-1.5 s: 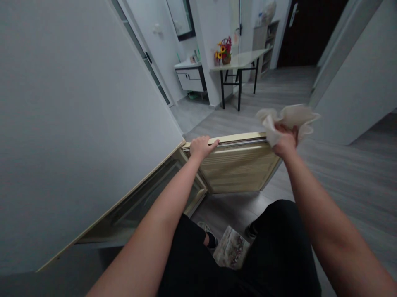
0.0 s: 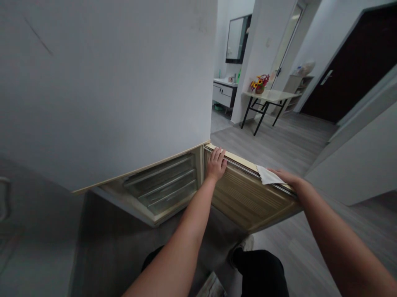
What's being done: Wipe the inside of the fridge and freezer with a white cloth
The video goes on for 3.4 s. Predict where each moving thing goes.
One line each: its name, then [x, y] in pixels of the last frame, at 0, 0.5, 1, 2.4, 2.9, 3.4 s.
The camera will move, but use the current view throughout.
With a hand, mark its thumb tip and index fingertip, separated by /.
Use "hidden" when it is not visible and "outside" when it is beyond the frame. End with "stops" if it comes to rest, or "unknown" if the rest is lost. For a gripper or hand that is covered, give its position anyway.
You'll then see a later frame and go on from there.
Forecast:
white cloth: [269, 176] [260, 183] [248, 193] outside outside hidden
white freezer door with cream trim: [249, 194] [242, 206] [235, 219] hidden [170, 202] [167, 194]
printed plastic packet: [212, 287] outside outside hidden hidden hidden
left hand: [226, 159]/[225, 150] [218, 281]/[218, 264] outside unknown

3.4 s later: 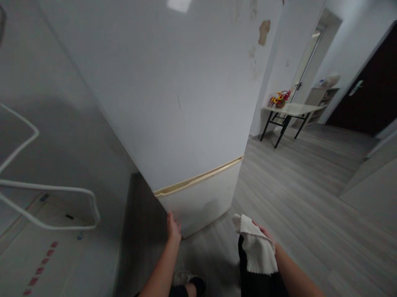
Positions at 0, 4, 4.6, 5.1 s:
white freezer door with cream trim: [202, 200] [215, 216] stops

